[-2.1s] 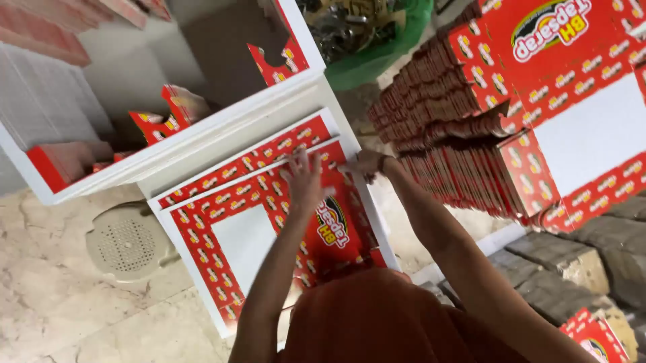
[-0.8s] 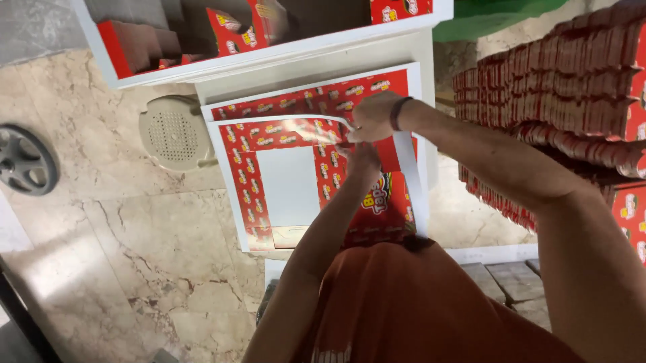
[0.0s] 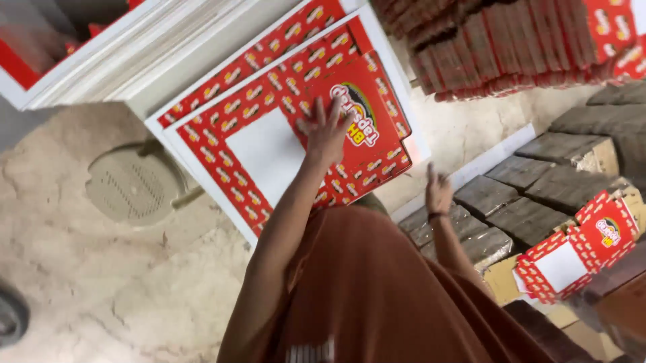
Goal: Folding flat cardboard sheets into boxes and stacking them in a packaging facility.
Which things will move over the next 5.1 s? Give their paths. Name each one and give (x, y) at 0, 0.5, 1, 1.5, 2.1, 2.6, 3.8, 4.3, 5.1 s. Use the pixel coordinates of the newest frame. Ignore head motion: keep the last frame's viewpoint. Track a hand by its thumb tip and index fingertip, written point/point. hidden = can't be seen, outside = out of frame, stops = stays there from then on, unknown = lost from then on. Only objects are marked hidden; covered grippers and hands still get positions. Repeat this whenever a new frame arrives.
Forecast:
red printed cardboard box blank: (298, 141) (313, 133) (306, 131) (309, 140) (310, 138) (311, 145) (306, 134) (308, 140) (312, 136)
white and red cardboard offcut frame: (296, 139) (311, 132) (304, 131) (309, 140) (310, 138) (311, 145) (304, 135) (306, 137) (312, 136)
left hand: (334, 151)/(352, 114) (340, 174)/(360, 133) (347, 157)/(363, 134) (354, 168)/(365, 134) (348, 166)/(352, 146) (329, 200)/(352, 154) (324, 176)/(355, 142) (324, 177)/(354, 141) (296, 220)/(310, 193)
right hand: (431, 162)/(427, 175) (363, 169)/(359, 179) (358, 178)/(353, 186) (365, 170)/(365, 190) (360, 170)/(360, 157) (348, 169)/(353, 181) (431, 126)/(425, 132) (454, 121)/(460, 116) (329, 234)/(326, 230)

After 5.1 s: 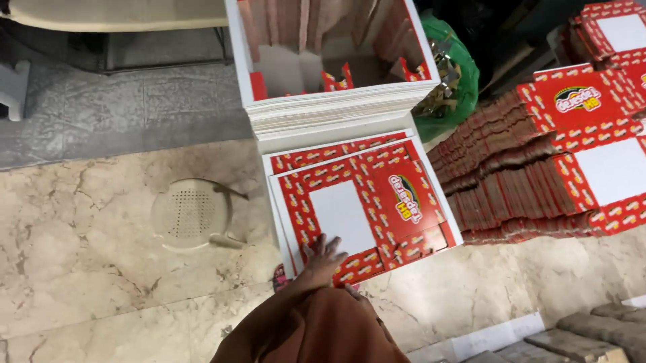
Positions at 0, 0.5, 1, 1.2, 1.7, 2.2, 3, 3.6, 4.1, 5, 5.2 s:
red printed cardboard box blank: (365, 212) (366, 213) (365, 206) (363, 210) (371, 210) (370, 219) (325, 237) (334, 223) (342, 212) stops
white and red cardboard offcut frame: (365, 212) (364, 213) (364, 205) (362, 209) (370, 210) (370, 219) (325, 237) (334, 223) (342, 212) (339, 206) (339, 208)
left hand: (327, 275)/(347, 256) (322, 269)/(344, 251) (324, 265)/(353, 245) (319, 256)/(341, 244) (313, 246)/(339, 221) (305, 206)/(299, 182) (354, 328)/(353, 330) (324, 297)/(327, 295) (277, 256)/(267, 248) (265, 238)/(261, 233) (265, 227)/(256, 222)
right hand: (351, 300)/(344, 302) (324, 294)/(324, 298) (331, 291)/(330, 304) (332, 292)/(329, 295) (318, 279)/(316, 284) (339, 285)/(338, 292) (459, 262)/(440, 251) (401, 268)/(400, 277) (426, 234)/(438, 226) (434, 239)/(438, 237) (434, 238)/(437, 239)

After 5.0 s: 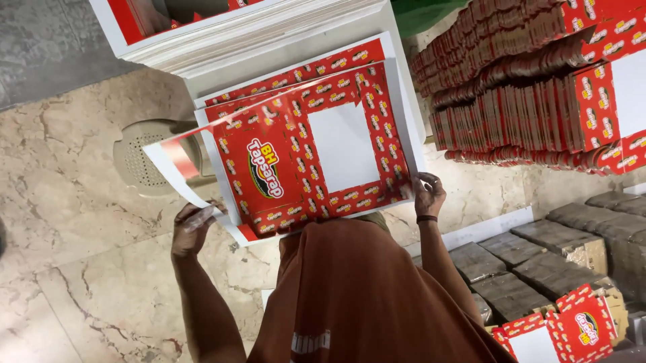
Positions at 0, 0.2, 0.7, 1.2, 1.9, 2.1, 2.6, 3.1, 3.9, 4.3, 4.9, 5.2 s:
white and red cardboard offcut frame: (298, 156) (301, 155) (310, 156) (300, 149) (303, 150) (306, 148) (305, 148) (307, 151) (304, 157) (307, 155) (309, 151) (310, 148)
left hand: (215, 208)/(208, 205) (216, 192)/(206, 185) (229, 185)/(216, 178) (378, 174)/(388, 141) (389, 172)/(379, 130) (387, 175)/(377, 129) (358, 178)/(375, 137) (358, 158)/(377, 139) (327, 186)/(345, 155) (320, 200)/(327, 159) (269, 181)/(241, 165) (250, 190)/(237, 187)
right hand: (413, 177)/(418, 174) (415, 175)/(419, 173) (396, 174)/(405, 176) (392, 163)/(411, 163) (412, 182)/(401, 182) (391, 176)/(404, 191) (389, 175)/(396, 194) (397, 183)/(393, 186) (339, 201)/(330, 225) (325, 204)/(318, 223) (332, 231)/(339, 238) (406, 159)/(417, 157)

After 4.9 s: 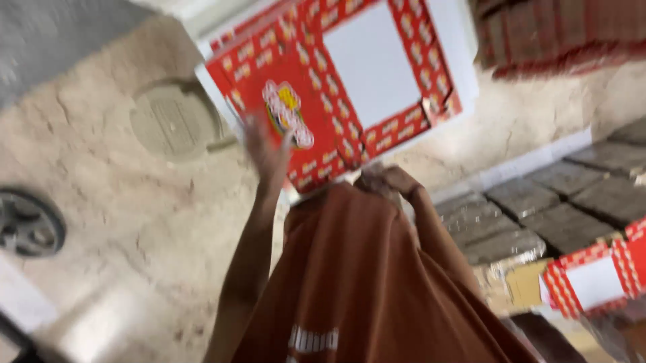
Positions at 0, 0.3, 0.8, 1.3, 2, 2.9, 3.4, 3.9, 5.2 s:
white and red cardboard offcut frame: (333, 89) (333, 85) (331, 82) (335, 86) (337, 83) (343, 83) outside outside outside
left hand: (293, 130)/(258, 115) (273, 144)/(259, 142) (263, 142)/(248, 147) (252, 145)/(241, 143) (253, 140)/(231, 133) (261, 162)/(240, 159) (99, 45)/(44, 45) outside outside
right hand: (370, 178)/(377, 185) (452, 82)/(466, 79) (449, 76)/(466, 64) (457, 58)/(470, 47) (455, 63)/(467, 47) (477, 79)/(495, 72) outside outside outside

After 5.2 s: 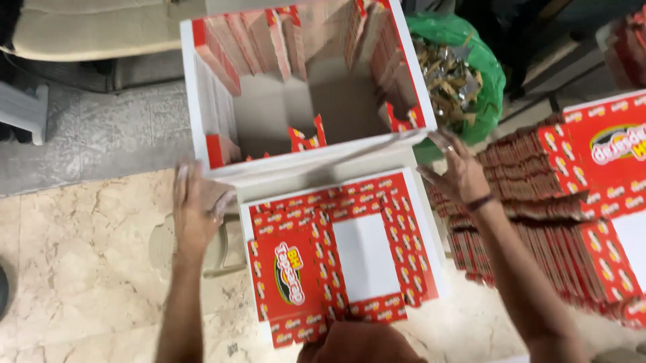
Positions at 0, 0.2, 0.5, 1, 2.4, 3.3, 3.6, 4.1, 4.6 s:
red printed cardboard box blank: (333, 264) (333, 264) (320, 268) (384, 271) (634, 199) (594, 218) stops
red printed cardboard sheet with white border: (328, 197) (328, 197) (328, 197) (328, 197) (328, 197) (340, 243) (329, 245) (325, 242) (325, 248)
left hand: (234, 193)/(199, 162) (262, 276)/(228, 270) (259, 291)/(244, 285) (308, 295)/(303, 265) (550, 114)/(548, 118) (283, 250)/(250, 231) (267, 248)/(244, 226) (265, 247)/(242, 224) (265, 248)/(243, 231)
right hand: (420, 170)/(429, 134) (413, 259)/(427, 242) (390, 265)/(409, 250) (462, 305)/(461, 315) outside (430, 277)/(435, 275) (426, 277)/(438, 276) (425, 275)/(442, 275) (417, 270)/(424, 273)

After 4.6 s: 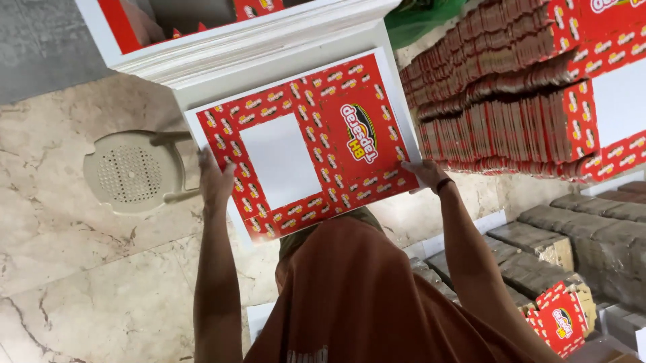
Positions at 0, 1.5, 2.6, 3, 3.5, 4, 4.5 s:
red printed cardboard sheet with white border: (308, 151) (286, 165) (299, 181) (304, 183) (307, 180) (301, 171) (304, 166)
left hand: (235, 163)/(205, 147) (370, 172)/(380, 152) (359, 146)/(368, 127) (347, 145)/(363, 115) (360, 149)/(366, 112) (337, 189)/(357, 150) (327, 202)/(350, 179)
right hand: (400, 164)/(405, 167) (378, 177)/(385, 189) (363, 114)/(384, 124) (348, 100)/(371, 91) (349, 103)/(379, 94) (431, 143)/(437, 143) (354, 220)/(348, 236)

